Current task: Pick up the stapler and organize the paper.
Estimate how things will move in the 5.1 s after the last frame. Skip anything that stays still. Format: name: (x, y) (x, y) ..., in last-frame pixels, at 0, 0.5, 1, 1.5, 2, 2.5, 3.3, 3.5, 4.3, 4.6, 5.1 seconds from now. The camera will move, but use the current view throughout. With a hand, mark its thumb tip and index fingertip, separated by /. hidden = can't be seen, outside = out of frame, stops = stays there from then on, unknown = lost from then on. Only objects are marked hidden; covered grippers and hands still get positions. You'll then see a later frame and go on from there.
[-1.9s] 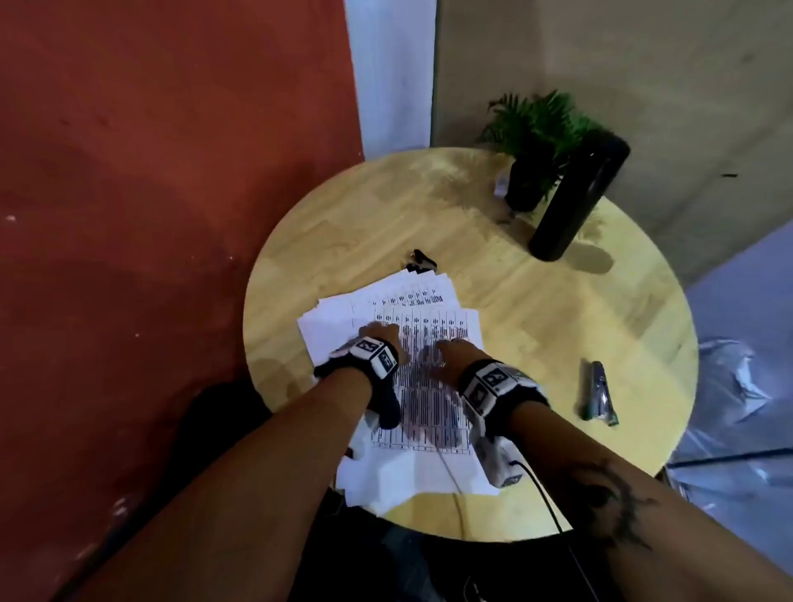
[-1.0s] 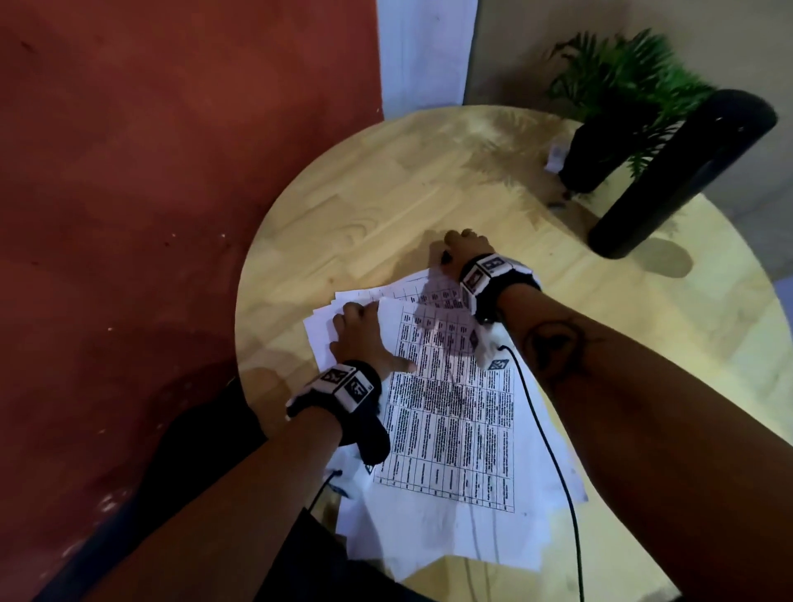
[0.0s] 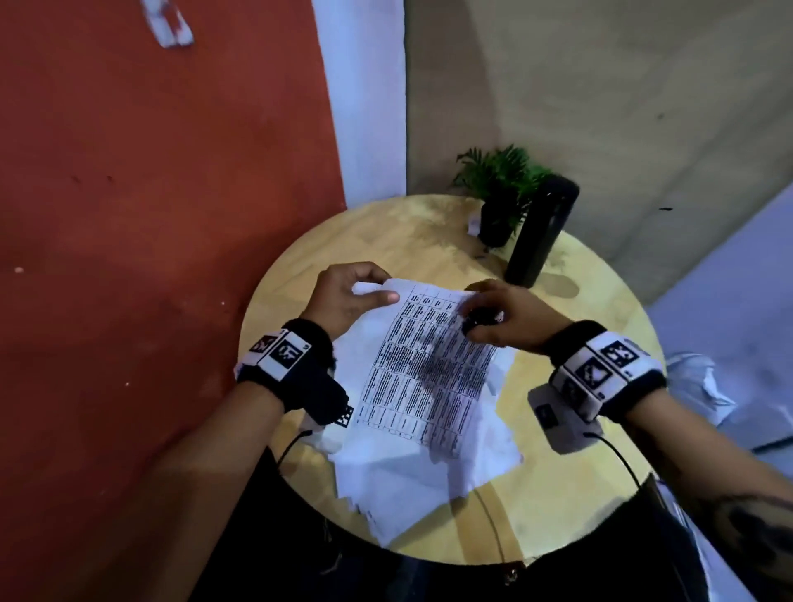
small black stapler: (481, 319) (572, 236) (606, 217) (627, 218) (647, 158) (492, 240) (490, 209) (494, 197) (487, 161) (472, 166) (498, 180)
set of printed sheets: (421, 370) (451, 286) (468, 273) (481, 310) (476, 288) (466, 299) (439, 326) (449, 323) (461, 288) (442, 292) (447, 301)
left hand: (397, 295)/(388, 288) (396, 244)/(400, 224) (463, 207)/(438, 161) (491, 214)/(475, 205) (454, 210)/(463, 186) (443, 196)/(425, 185) (485, 198)/(478, 176) (499, 165)/(468, 170) (468, 159)/(474, 126) (448, 166)/(454, 142) (486, 163)/(495, 139)
right hand: (464, 337)/(461, 318) (542, 253)/(526, 244) (562, 242)/(541, 219) (581, 243)/(559, 227) (582, 184)/(619, 111) (461, 240)/(470, 162) (489, 229)/(471, 180) (503, 210)/(475, 172) (480, 189)/(471, 137) (466, 189)/(458, 144) (484, 193)/(485, 160)

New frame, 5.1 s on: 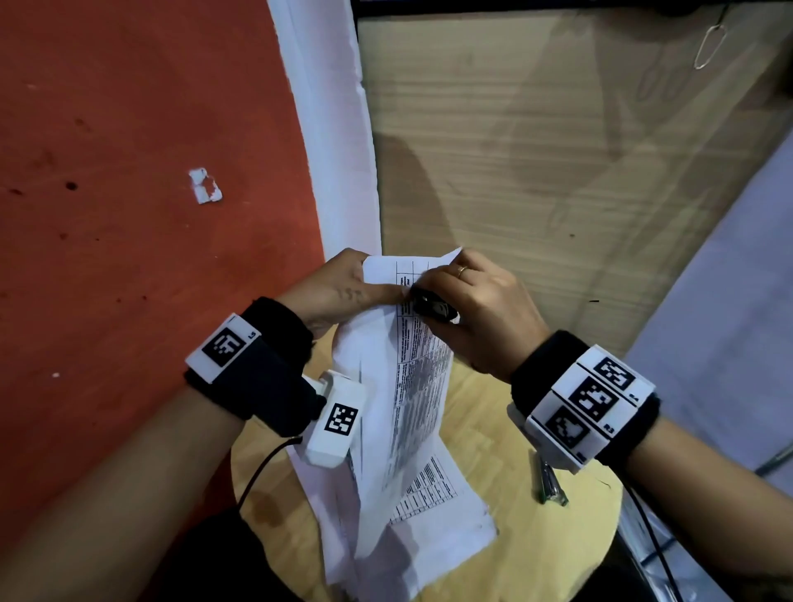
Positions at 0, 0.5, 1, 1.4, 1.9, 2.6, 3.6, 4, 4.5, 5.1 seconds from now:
small black stapler: (432, 304) (445, 296) (468, 296) (465, 309) (463, 301) (447, 294) (433, 310) (444, 298) (457, 288) (490, 304)
set of printed sheets: (406, 379) (419, 387) (428, 349) (398, 350) (402, 351) (429, 363) (423, 388) (427, 380) (429, 348) (404, 350)
left hand: (423, 297)/(430, 280) (413, 299)/(425, 279) (404, 282)/(389, 272) (410, 294)/(397, 292) (418, 292)/(409, 247) (433, 293)/(413, 297) (420, 321)/(416, 308) (423, 303)/(430, 289) (425, 274)/(415, 281) (404, 282)/(391, 279)
right hand: (426, 310)/(425, 291) (421, 304)/(428, 280) (437, 299)/(450, 282) (456, 320)/(455, 288) (445, 331)/(437, 291) (439, 308)/(434, 271) (428, 312)/(419, 293) (428, 301)/(431, 276) (419, 285)/(443, 276) (456, 317)/(472, 297)

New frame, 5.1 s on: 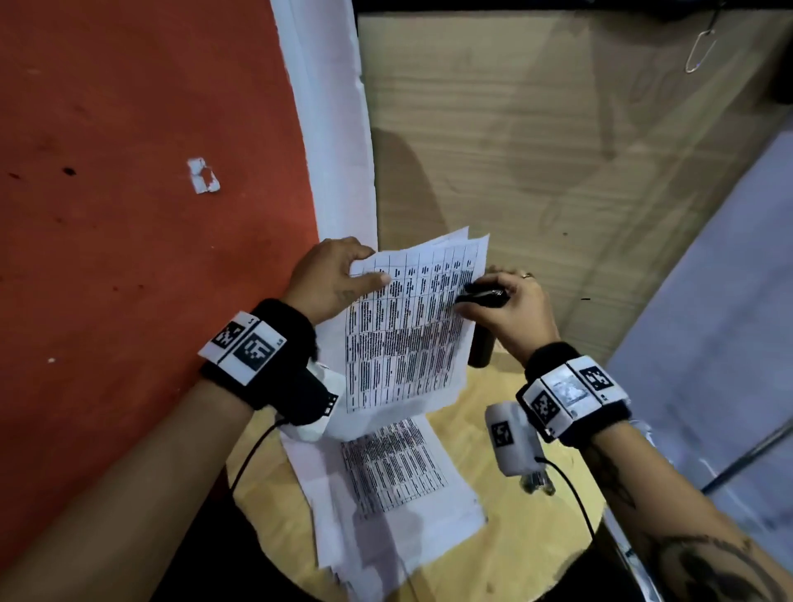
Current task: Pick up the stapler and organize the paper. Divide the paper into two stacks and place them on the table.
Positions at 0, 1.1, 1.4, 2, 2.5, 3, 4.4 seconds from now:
small black stapler: (483, 295) (482, 298) (467, 438) (491, 490) (423, 490) (441, 484) (446, 475)
set of printed sheets: (399, 338) (366, 325) (338, 435) (384, 453) (288, 443) (301, 446) (312, 443)
loose pile of printed paper: (390, 484) (390, 484) (390, 484) (449, 451) (435, 462) stops
left hand: (400, 270)/(387, 269) (309, 328)/(307, 316) (295, 454)/(283, 460) (338, 451)/(323, 450) (246, 452)/(222, 436) (254, 439)/(231, 427) (402, 436)/(356, 414)
right hand: (450, 307)/(465, 288) (464, 297)/(477, 287) (461, 437)/(462, 433) (471, 491)/(482, 495) (412, 504)/(419, 482) (427, 490)/(437, 478) (432, 472)/(443, 474)

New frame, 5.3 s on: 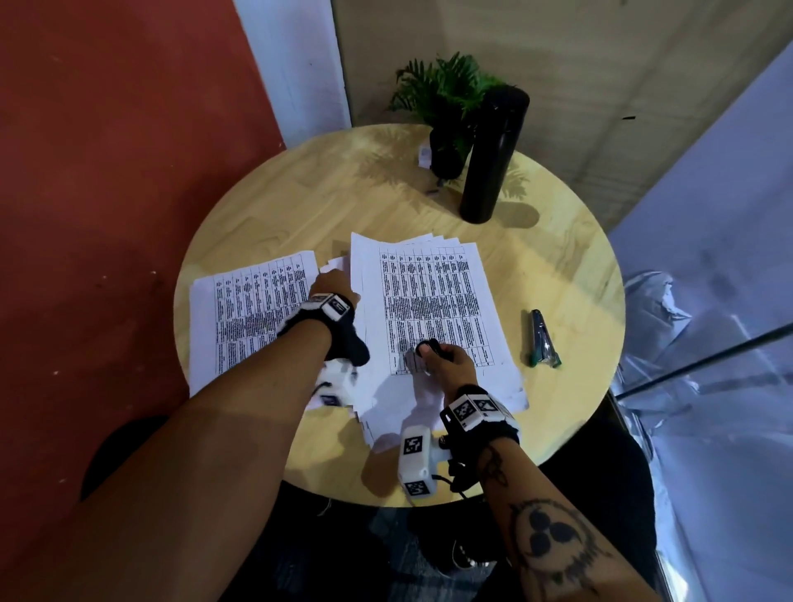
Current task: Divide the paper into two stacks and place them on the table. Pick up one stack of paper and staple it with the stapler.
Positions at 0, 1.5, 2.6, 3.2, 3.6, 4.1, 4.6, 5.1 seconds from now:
small black stapler: (435, 351) (497, 133) outside outside hidden outside outside outside
set of printed sheets: (428, 313) (392, 173) hidden hidden hidden hidden hidden (329, 70)
left hand: (358, 294)/(337, 288) (339, 182)/(328, 156) outside outside outside outside outside outside
right hand: (420, 348)/(429, 348) (459, 173)/(470, 128) outside outside unknown

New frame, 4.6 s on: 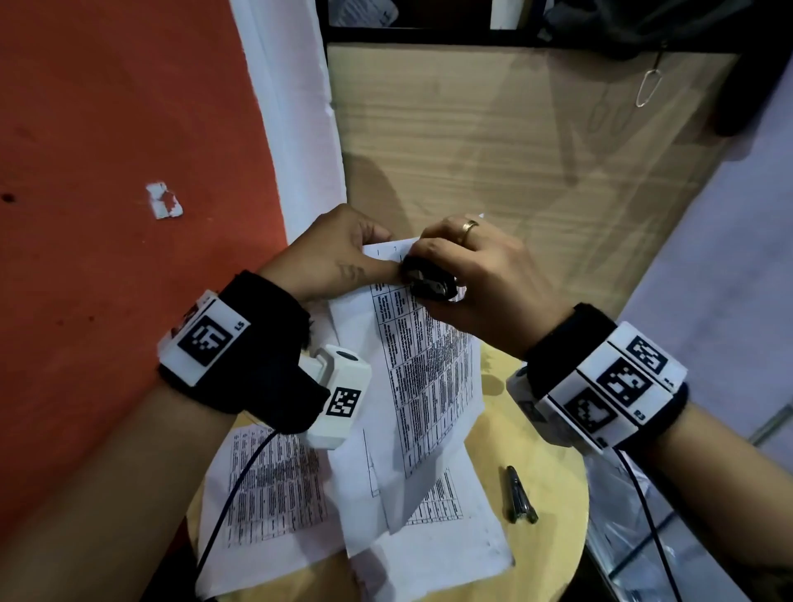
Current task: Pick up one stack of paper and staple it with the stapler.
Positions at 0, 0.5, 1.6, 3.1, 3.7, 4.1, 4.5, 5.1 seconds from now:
small black stapler: (430, 279) (424, 273) (431, 291) (421, 292) (416, 292) (423, 290) (438, 274) (449, 326)
set of printed sheets: (415, 370) (408, 348) (388, 343) (414, 372) (409, 368) (401, 363) (410, 351) (403, 331)
left hand: (422, 276)/(402, 274) (403, 278)/(402, 272) (384, 288)/(379, 280) (416, 287)/(395, 291) (411, 290)/(391, 291) (406, 293)/(407, 288) (408, 274)/(414, 270) (400, 268)/(384, 265)
right hand: (421, 283)/(412, 256) (411, 279)/(411, 261) (415, 310)/(419, 274) (415, 311)/(411, 275) (410, 307)/(408, 279) (410, 296)/(413, 281) (412, 286)/(422, 261) (433, 337)/(447, 326)

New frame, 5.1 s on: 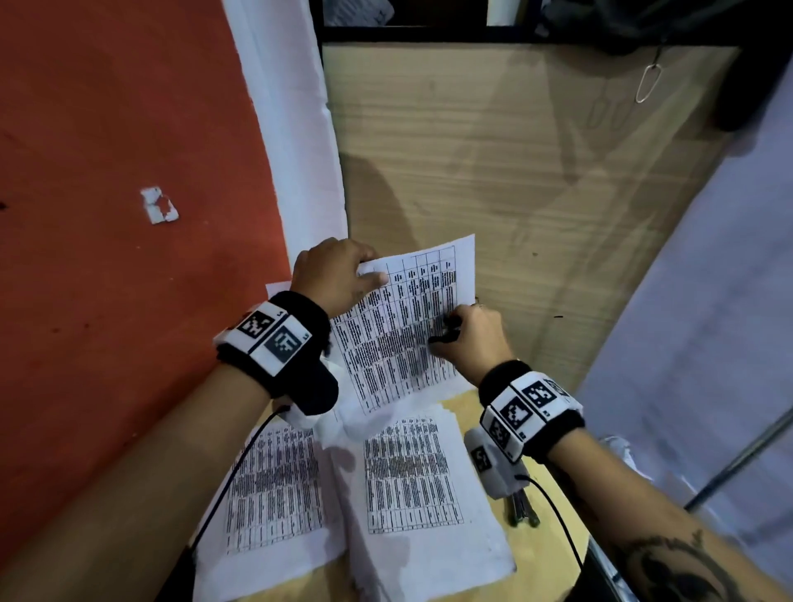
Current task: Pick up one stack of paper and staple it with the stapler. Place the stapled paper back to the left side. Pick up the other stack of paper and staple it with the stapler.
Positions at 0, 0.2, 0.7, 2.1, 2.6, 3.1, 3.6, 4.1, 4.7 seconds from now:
small black stapler: (446, 330) (459, 314) (468, 302) (431, 497) (435, 500) (433, 499) (451, 387) (454, 331) (457, 287)
set of printed sheets: (396, 338) (391, 346) (407, 336) (269, 493) (264, 481) stops
set of printed sheets: hidden hidden hidden (404, 470) (404, 470) (404, 469) (412, 421) (414, 367) (410, 334)
left hand: (394, 272)/(379, 269) (389, 280)/(359, 286) (351, 278)/(337, 250) (226, 486)/(191, 462) (372, 466)/(342, 449) (373, 469)/(341, 467) (377, 428)/(375, 424) (358, 385)/(352, 387) (408, 269)/(395, 262)
right hand: (430, 342)/(443, 330) (436, 328)/(449, 303) (452, 313)/(460, 289) (421, 494)/(428, 503) (424, 491)/(429, 508) (425, 489)/(429, 507) (439, 404)/(443, 379) (442, 350)/(438, 325) (441, 310)/(432, 276)

